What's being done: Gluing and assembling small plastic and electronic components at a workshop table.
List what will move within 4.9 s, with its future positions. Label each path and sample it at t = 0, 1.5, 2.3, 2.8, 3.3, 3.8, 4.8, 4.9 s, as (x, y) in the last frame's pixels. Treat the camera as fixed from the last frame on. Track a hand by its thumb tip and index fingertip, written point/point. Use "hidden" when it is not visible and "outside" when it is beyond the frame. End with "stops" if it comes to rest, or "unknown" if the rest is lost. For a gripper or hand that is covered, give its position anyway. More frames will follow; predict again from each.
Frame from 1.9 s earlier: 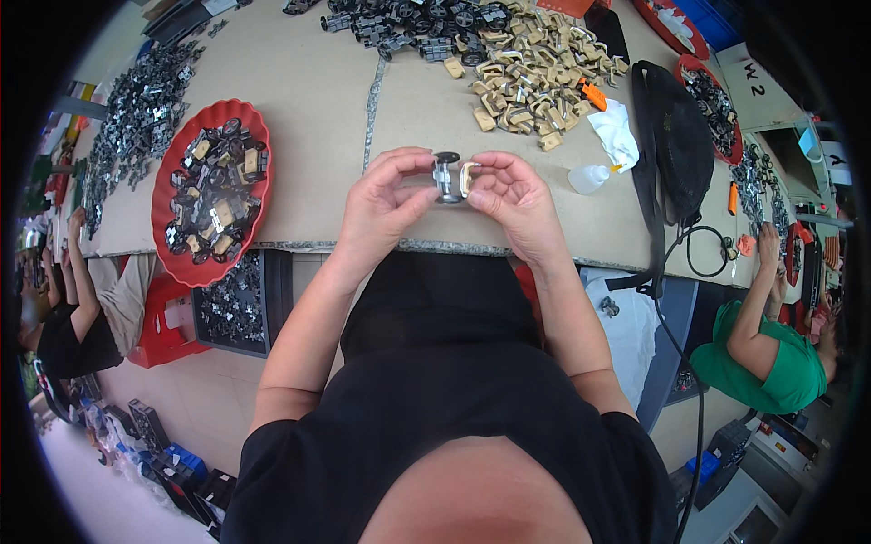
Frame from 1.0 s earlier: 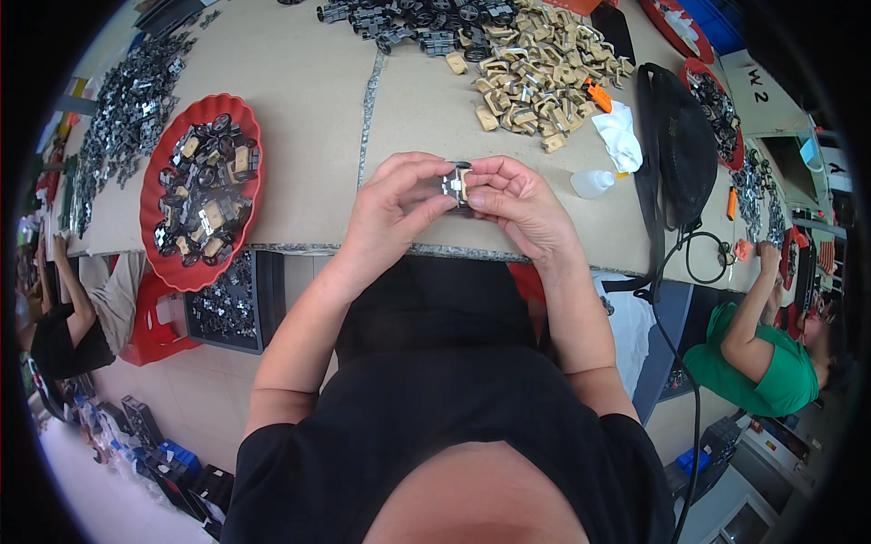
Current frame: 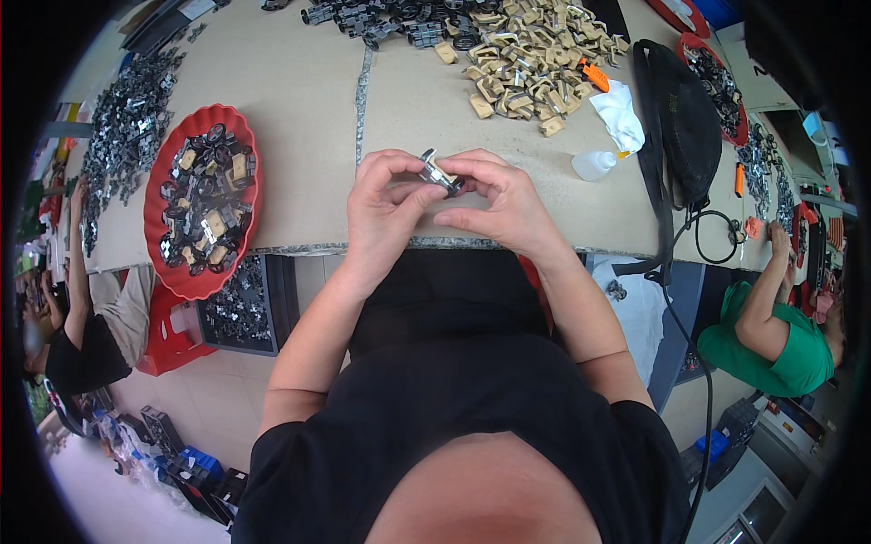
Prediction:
black toy car chassis: (438, 174) (451, 186) (451, 176) (446, 166) (455, 166) (462, 173) hidden hidden
tan plastic seat piece: (441, 170) (449, 175) (452, 182) (448, 173) (454, 177) (465, 184) hidden hidden
left hand: (436, 188)/(428, 162) (424, 203)/(432, 184) (451, 189)/(451, 158) (446, 182)/(439, 151) (456, 184)/(446, 159) (460, 189)/(450, 166) (494, 116)/(470, 82) (496, 116)/(471, 84)
right hand: (446, 200)/(440, 171) (461, 202)/(457, 162) (462, 193)/(458, 156) (460, 182)/(461, 150) (463, 180)/(457, 148) (468, 189)/(466, 145) (591, 182)/(621, 168) (587, 180)/(618, 163)

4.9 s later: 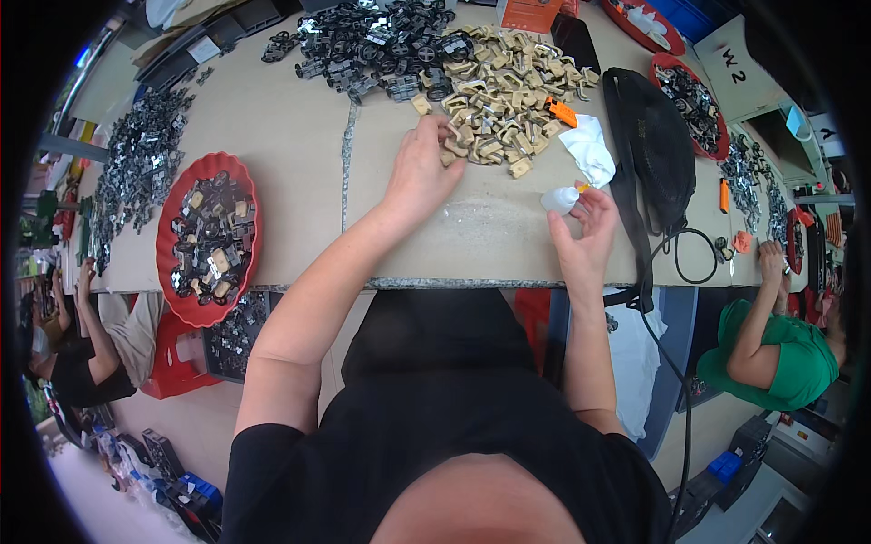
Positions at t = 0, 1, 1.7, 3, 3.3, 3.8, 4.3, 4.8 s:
small glue bottle with yellow tip: (561, 200) (523, 190) (506, 180) (495, 198) stops
tan plastic seat piece: (449, 158) (411, 175) (425, 199) stops
left hand: (469, 158)/(445, 129) (395, 166)/(409, 169) (412, 187)/(423, 194) stops
right hand: (557, 212)/(587, 193) (529, 193)/(527, 177) (502, 181)/(506, 165) (484, 203)/(498, 181) stops

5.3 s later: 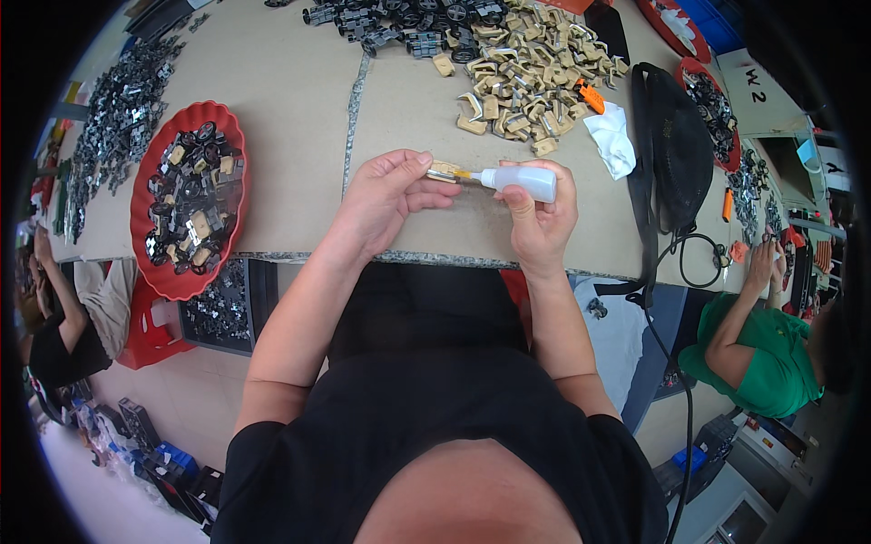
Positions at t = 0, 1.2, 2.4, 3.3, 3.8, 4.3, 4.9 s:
small glue bottle with yellow tip: (521, 182) (580, 181) stops
tan plastic seat piece: (444, 171) (495, 205) (515, 196) (468, 173) (460, 176) (457, 179) (450, 181)
black toy car chassis: (425, 46) (425, 46) (386, 47) (420, 150) (444, 175) stops
left hand: (423, 153)/(436, 164) (479, 178)/(497, 199) (383, 60)/(378, 42) (419, 169)/(437, 134) (430, 190)/(437, 160) (436, 197)/(440, 164) (432, 199)/(436, 166)
right hand: (505, 186)/(523, 166) (511, 222)/(499, 180) (518, 215)/(519, 175) (475, 185)/(473, 156) (468, 192)/(463, 157) (469, 197)/(466, 163) (463, 197)/(456, 166)

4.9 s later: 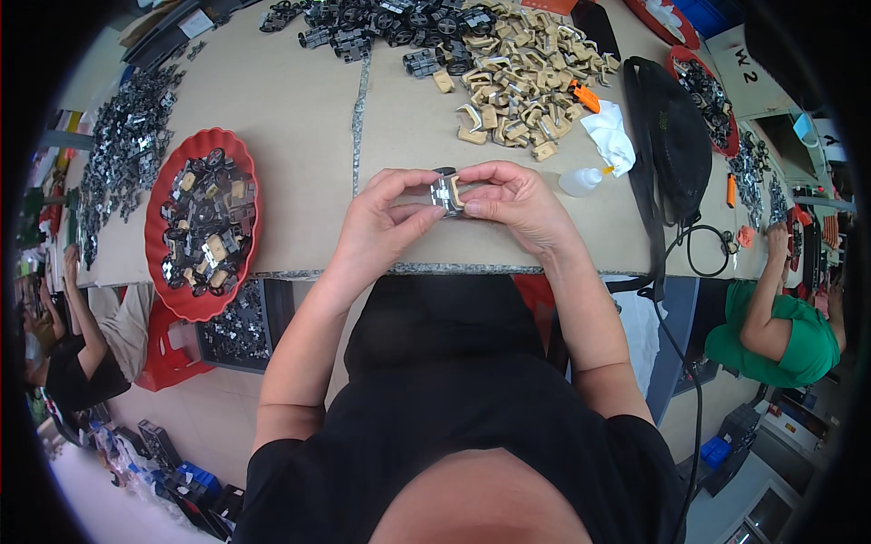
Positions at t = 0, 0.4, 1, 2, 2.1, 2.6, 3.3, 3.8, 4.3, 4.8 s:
tan plastic seat piece: (455, 192) (454, 195) (449, 198) (443, 200) (433, 203) (430, 217) (436, 222) (442, 199) (439, 200) (438, 208)
black toy car chassis: (445, 192) (448, 196) (445, 197) (443, 205) (438, 212) (432, 229) (436, 231) (442, 197) stops
left hand: (439, 211)/(440, 178) (440, 214)/(440, 180) (436, 216)/(438, 182) (433, 223)/(428, 195) (425, 218)/(424, 180) (417, 233)/(419, 216) (421, 237)/(425, 219) (415, 225)/(434, 212) (439, 213)/(436, 174) (439, 219)/(433, 176)
right hand: (469, 206)/(460, 177) (468, 210)/(458, 181) (465, 207)/(456, 184) (447, 234)/(444, 200) (447, 237)/(442, 205) (448, 241)/(446, 218) (449, 243)/(446, 219) (449, 211)/(446, 184) stops

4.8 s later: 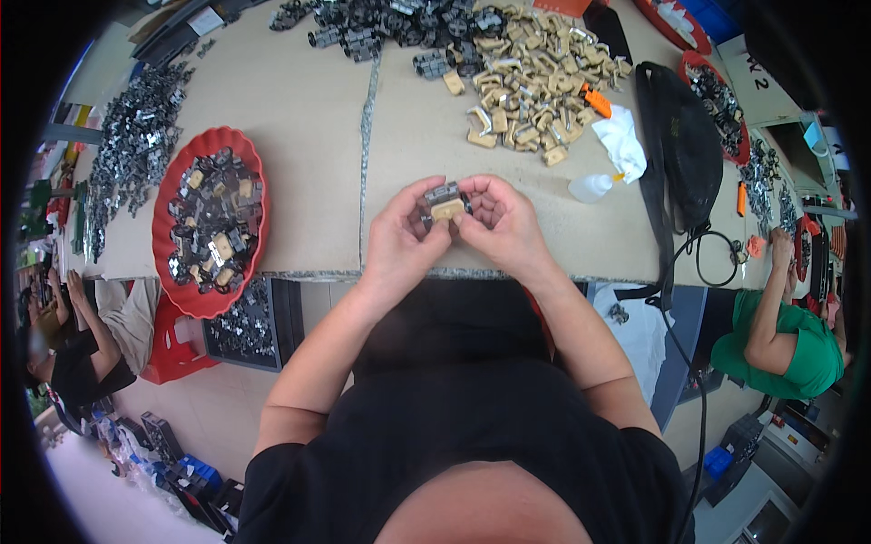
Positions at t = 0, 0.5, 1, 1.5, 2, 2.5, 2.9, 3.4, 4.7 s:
small glue bottle with yellow tip: (591, 186) (591, 186) (591, 186) (591, 186) (591, 186) (591, 186) (591, 186) (583, 180) (530, 196)
tan plastic seat piece: (446, 209) (452, 200) (449, 206) (438, 210) (367, 183) hidden hidden hidden hidden
black toy car chassis: (444, 201) (448, 191) (449, 194) (439, 198) (362, 168) hidden hidden hidden hidden
tan plastic seat piece: (482, 139) (482, 139) (482, 139) (482, 139) (482, 139) (482, 139) (481, 140) (435, 155) (460, 185)
left hand: (447, 220)/(442, 177) (449, 209)/(439, 187) (445, 208)/(442, 180) (429, 216)/(429, 190) (360, 187)/(342, 157) (254, 165)/(244, 147) (474, 148)/(488, 123) (442, 167)/(439, 140) (452, 192)/(452, 170)
right hand: (456, 215)/(457, 187) (461, 202)/(456, 173) (455, 212)/(454, 178) (444, 220)/(446, 185) (470, 199)/(472, 169) (482, 207)/(481, 188) (606, 202)/(635, 192) (576, 188)/(579, 167) (526, 196)/(532, 178)

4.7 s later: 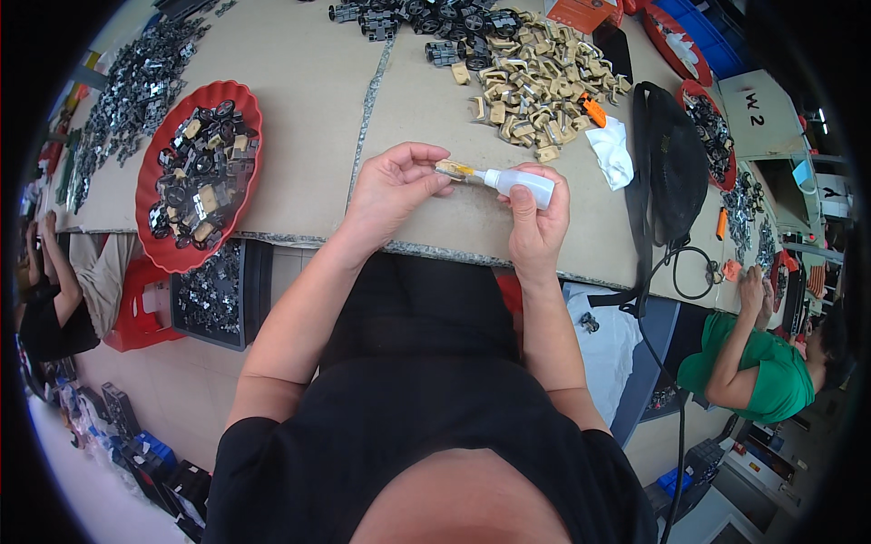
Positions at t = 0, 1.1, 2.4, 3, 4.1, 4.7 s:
small glue bottle with yellow tip: (521, 186) (520, 194) (519, 191) (575, 185) stops
tan plastic seat piece: (452, 170) (452, 177) (448, 168) (465, 173) (516, 181) (495, 156)
black toy car chassis: (442, 53) (442, 53) (442, 53) (442, 53) (441, 57) (419, 139)
left hand: (444, 175)/(447, 155) (446, 183)/(446, 162) (440, 176)/(442, 156) (459, 176)/(462, 157) (431, 67)/(440, 49) (381, 144)/(403, 140)
right hand: (516, 185)/(524, 171) (510, 194)/(521, 180) (509, 189)/(522, 176) (565, 188)/(583, 174) (537, 188)/(508, 174) (510, 159)/(495, 146)

